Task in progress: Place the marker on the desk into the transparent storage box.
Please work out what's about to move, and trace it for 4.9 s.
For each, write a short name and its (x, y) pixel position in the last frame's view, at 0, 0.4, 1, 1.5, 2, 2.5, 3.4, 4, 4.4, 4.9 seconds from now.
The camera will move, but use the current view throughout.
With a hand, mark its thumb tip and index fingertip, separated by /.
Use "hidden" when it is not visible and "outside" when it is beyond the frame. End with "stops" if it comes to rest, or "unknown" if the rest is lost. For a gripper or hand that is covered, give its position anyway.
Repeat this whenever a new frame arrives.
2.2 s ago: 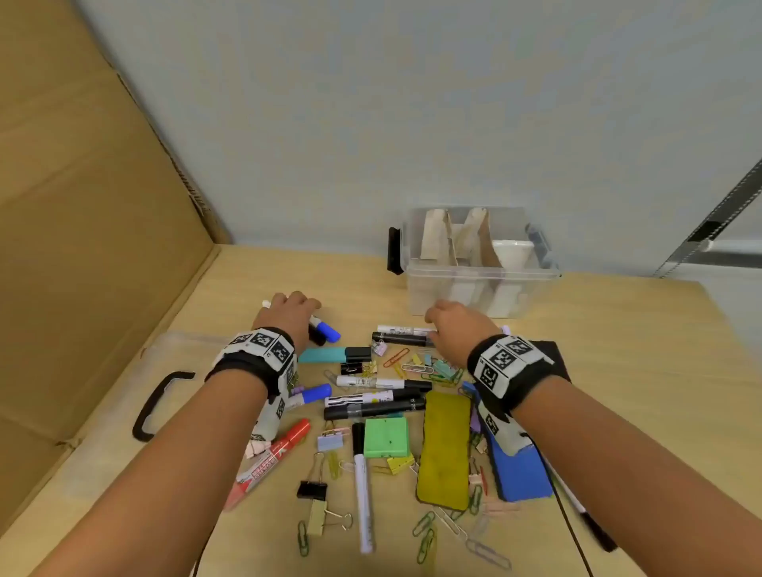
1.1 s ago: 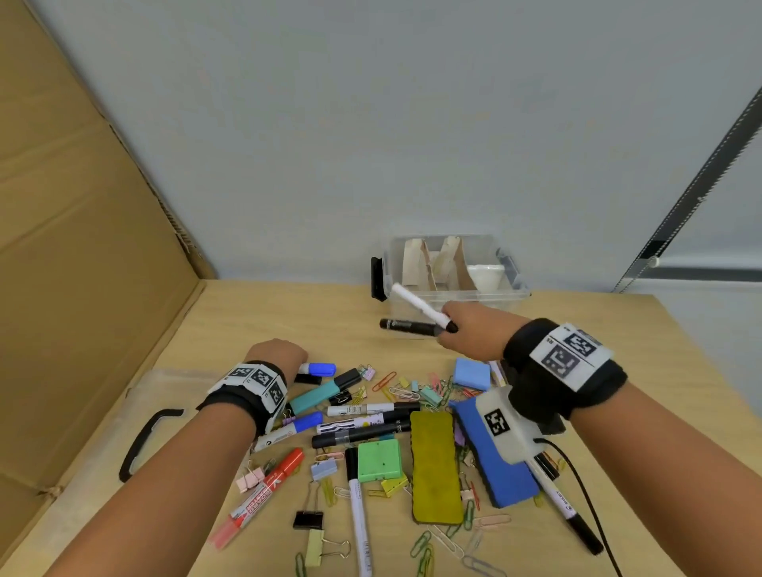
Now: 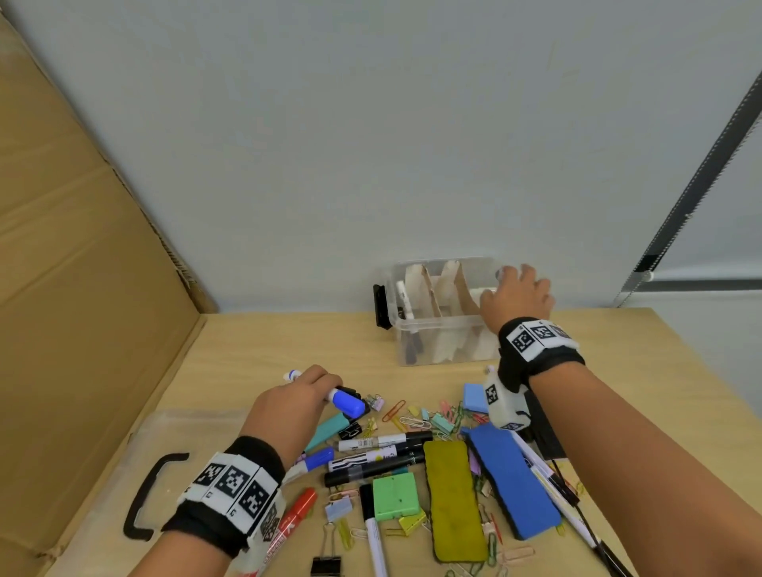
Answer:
transparent storage box: (450, 309) (440, 326) (433, 331) stops
pair of blue-capped and black-capped markers: (330, 394) (380, 332) (403, 357) (408, 368) stops
white marker with black cap: (385, 440) (385, 440) (385, 440) (385, 440) (385, 440) (418, 313) hidden hidden hidden hidden
teal highlighter with black cap: (331, 427) (331, 427) (331, 427) (331, 427) (349, 413) (330, 400) (362, 339) (394, 337) stops
black marker: (374, 469) (374, 469) (374, 469) (374, 469) (374, 469) (374, 469) (374, 469) (374, 469) (374, 469) (395, 460)
striped white marker with black cap: (375, 456) (375, 456) (375, 456) (375, 456) (375, 456) (375, 456) (375, 456) (375, 456) (390, 451) (386, 426)
left hand: (315, 398)/(340, 383) (365, 348)/(390, 331) (387, 329)/(398, 324) (347, 385)/(357, 378) (336, 418)/(342, 406) (330, 409)/(331, 390) (358, 353)/(374, 335) (379, 332)/(401, 323) (373, 435)/(386, 438) (374, 438)/(385, 420)
right hand: (493, 294)/(506, 276) (497, 316)/(507, 309) (492, 327)/(506, 311) (466, 359)/(471, 343) (420, 435)/(409, 417) (432, 325)/(437, 324) (466, 336)/(497, 315) (465, 339)/(494, 313) (427, 409)/(428, 396) (409, 453)/(407, 444)

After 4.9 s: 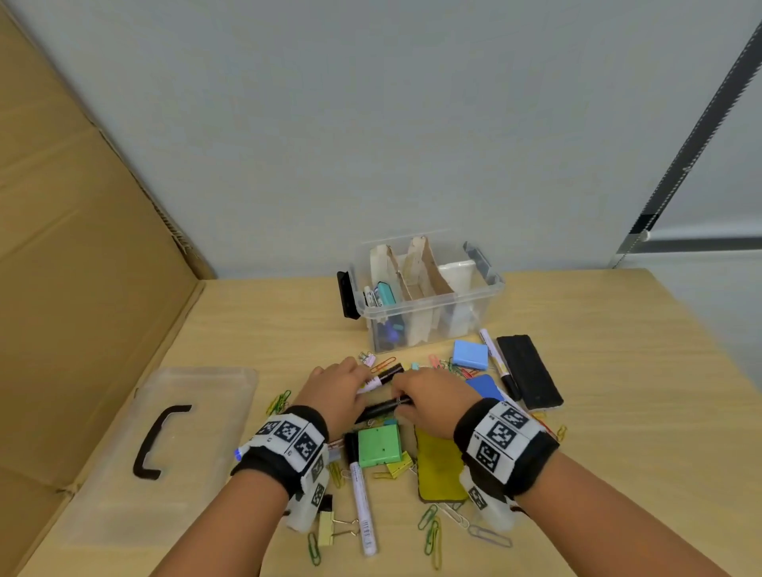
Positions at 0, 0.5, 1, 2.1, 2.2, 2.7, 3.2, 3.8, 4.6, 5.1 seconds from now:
black marker: (383, 408) (396, 257) (375, 295) hidden hidden hidden hidden hidden hidden hidden
striped white marker with black cap: (377, 381) (317, 352) (314, 367) (374, 303) (379, 298) (369, 296) (369, 296) hidden hidden hidden
white marker with black cap: (360, 494) (360, 494) (360, 494) (360, 494) (360, 494) (360, 494) (372, 507) (411, 276) (382, 284) (375, 295)
white marker with blue cap: (310, 410) (310, 410) (310, 410) (310, 410) (310, 410) (307, 407) (307, 401) (290, 367) (289, 364) (285, 359)
left hand: (364, 389)/(375, 375) (315, 363)/(322, 341) (310, 371)/(323, 357) (367, 289)/(383, 282) (362, 287)/(386, 271) (317, 398)/(316, 387) (310, 399)/(314, 385) (298, 370)/(302, 354) (296, 368)/(300, 354) (293, 366)/(296, 349)
right hand: (397, 402)/(395, 395) (412, 265)/(417, 259) (375, 285)/(391, 297) (453, 310)/(479, 276) (452, 310)/(478, 276) (403, 343)/(404, 315) (354, 457)/(343, 432) (397, 289)/(393, 268) (393, 282)/(378, 285) (437, 285)/(433, 269)

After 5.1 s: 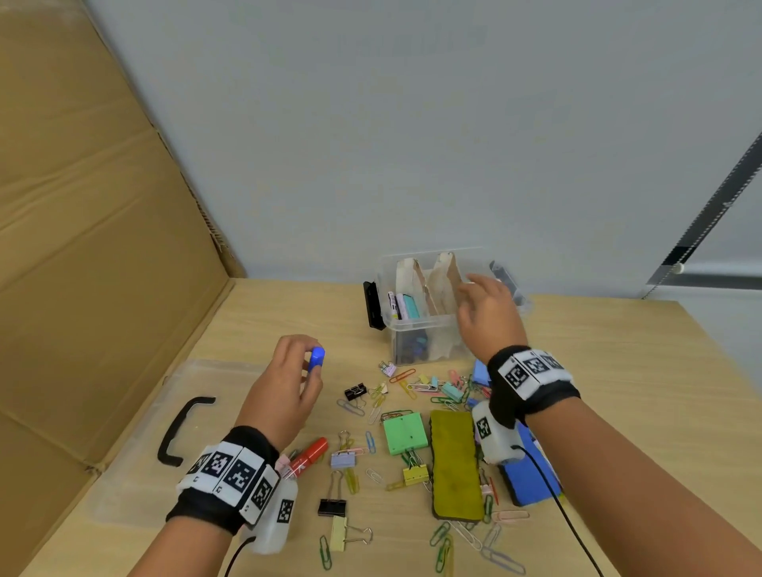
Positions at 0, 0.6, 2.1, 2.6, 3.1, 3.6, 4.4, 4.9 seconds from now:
white marker with blue cap: (313, 360) (425, 306) hidden hidden hidden hidden hidden hidden
white marker with black cap: hidden hidden (567, 454) (567, 451) (475, 404) (412, 310) hidden hidden
pair of white markers with black caps: hidden hidden (576, 486) (593, 379) (517, 369) (520, 367) (560, 332) (415, 283)
left hand: (319, 368)/(323, 352) (405, 309)/(432, 300) (525, 429)/(547, 433) (538, 434)/(551, 430) (461, 407)/(470, 394) (396, 318)/(408, 300) (398, 302)/(391, 279) (401, 310)/(387, 284)
right hand: (464, 301)/(461, 285) (490, 336)/(506, 299) (587, 511)/(590, 498) (604, 395)/(608, 397) (525, 392)/(527, 383) (518, 380)/(511, 368) (557, 350)/(562, 360) (415, 293)/(426, 308)

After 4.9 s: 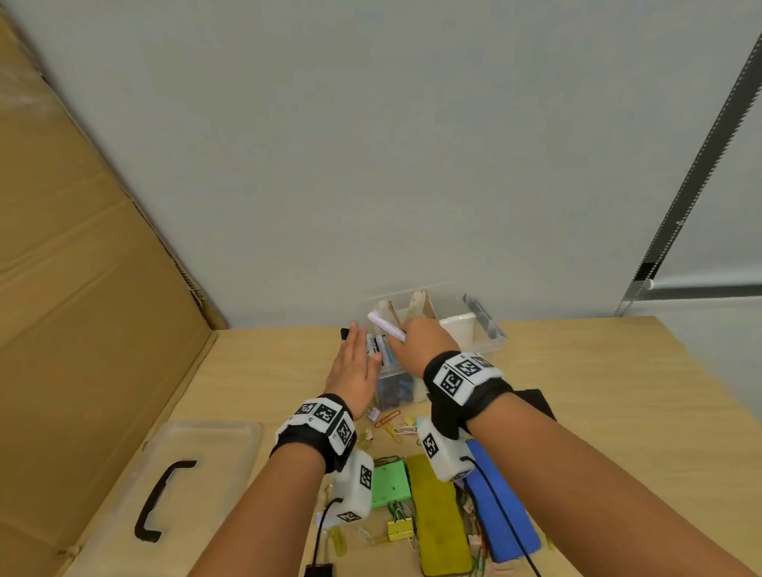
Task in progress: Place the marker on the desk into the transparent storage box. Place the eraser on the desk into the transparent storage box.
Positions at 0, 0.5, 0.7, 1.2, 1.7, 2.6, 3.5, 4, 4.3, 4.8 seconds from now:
pair of white markers with black caps: (388, 326) (384, 327) (375, 350) (384, 348) (384, 348) hidden hidden hidden hidden hidden
yellow eraser with dark felt: (438, 515) (438, 515) (438, 515) (438, 515) (442, 518) (420, 474) (408, 453) (412, 441) (398, 448) (399, 467)
blue eraser with dark felt: (500, 502) (500, 502) (500, 502) (500, 502) (483, 495) (526, 465) (458, 484) (455, 503) (467, 473) (483, 451)
purple binder clip: hidden hidden hidden hidden hidden (484, 459) hidden hidden hidden (453, 468)
left hand: (377, 353)/(363, 327) (379, 353)/(364, 327) (377, 354)/(364, 327) (385, 359)/(369, 324) (444, 481)/(425, 453) (419, 445)/(398, 410) (389, 429)/(417, 432) (395, 417)/(422, 427) (382, 423)/(406, 435) (406, 425)/(413, 435)
right hand: (389, 336)/(401, 349) (390, 336)/(384, 312) (380, 349)/(379, 342) (463, 374)/(445, 364) (462, 481)/(480, 431) (509, 416)/(489, 421) (452, 533)/(430, 446) (459, 552)/(438, 475) (461, 510)/(445, 441) (478, 407)/(466, 409)

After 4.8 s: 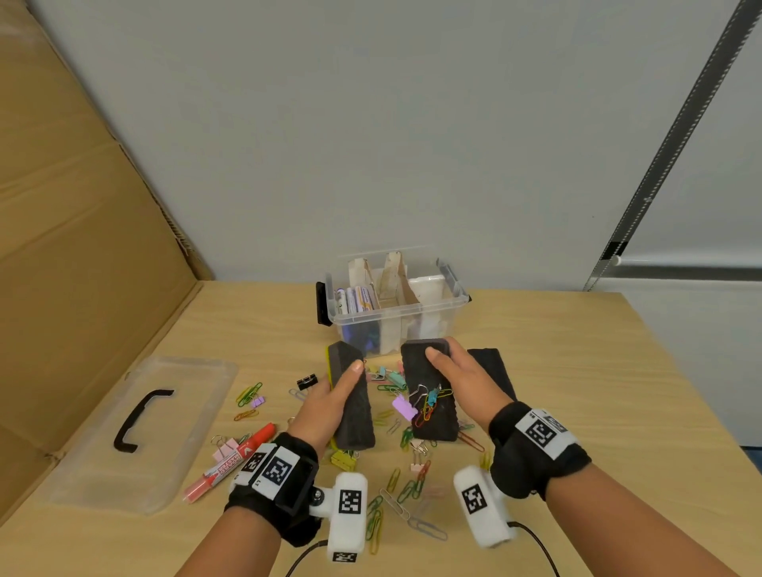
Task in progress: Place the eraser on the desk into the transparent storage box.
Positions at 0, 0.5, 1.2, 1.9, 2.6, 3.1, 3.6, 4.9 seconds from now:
yellow eraser with dark felt: (350, 395) (363, 380) (329, 368) (331, 372) (308, 385) (308, 387) (278, 391) (263, 391)
blue eraser with dark felt: (430, 390) (402, 389) (359, 381) (360, 386) (339, 393) (335, 396) (307, 401) (291, 400)
black felt eraser with purple and orange label: (495, 372) (495, 372) (495, 372) (495, 372) (495, 372) (498, 350) (429, 274) (382, 298)
purple binder clip: (405, 407) (399, 416) (371, 403) (397, 428) (424, 454) stops
left hand: (361, 361)/(369, 374) (384, 361)/(392, 358) (350, 342)/(366, 345) (355, 352)/(369, 359) (322, 352)/(342, 366) (322, 355)/(339, 367) (295, 359)/(312, 373) (280, 361)/(304, 372)
right hand: (428, 350)/(419, 353) (405, 344)/(387, 342) (383, 379)/(374, 366) (375, 393)/(376, 380) (439, 395)/(440, 386) (491, 360)/(517, 354) (446, 277)/(439, 272) (387, 297)/(391, 296)

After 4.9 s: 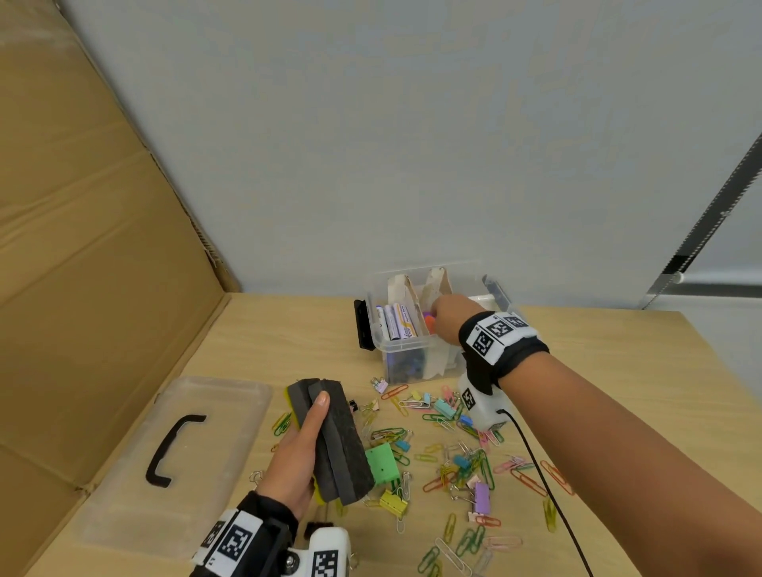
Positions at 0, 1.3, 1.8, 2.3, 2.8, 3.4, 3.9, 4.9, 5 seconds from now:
yellow eraser with dark felt: (312, 433) (306, 423) (299, 427) (300, 431) (345, 368) (454, 279) (431, 306) (433, 313) (434, 314)
blue eraser with dark felt: (341, 441) (423, 282) (426, 306) (426, 313) (438, 319) (438, 319) hidden hidden hidden
left hand: (328, 397)/(349, 405) (311, 380)/(324, 387) (302, 383)/(318, 393) (306, 387)/(319, 397) (333, 329)/(378, 339) (405, 293)/(389, 281) (394, 321)/(381, 292) stops
right hand: (434, 319)/(437, 317) (444, 304)/(446, 298) (436, 320)/(444, 305) (431, 330)/(437, 324) (382, 416)/(378, 366) (452, 300)/(460, 266) (435, 304)/(434, 291) (439, 336)/(439, 331) (439, 327)/(428, 329)

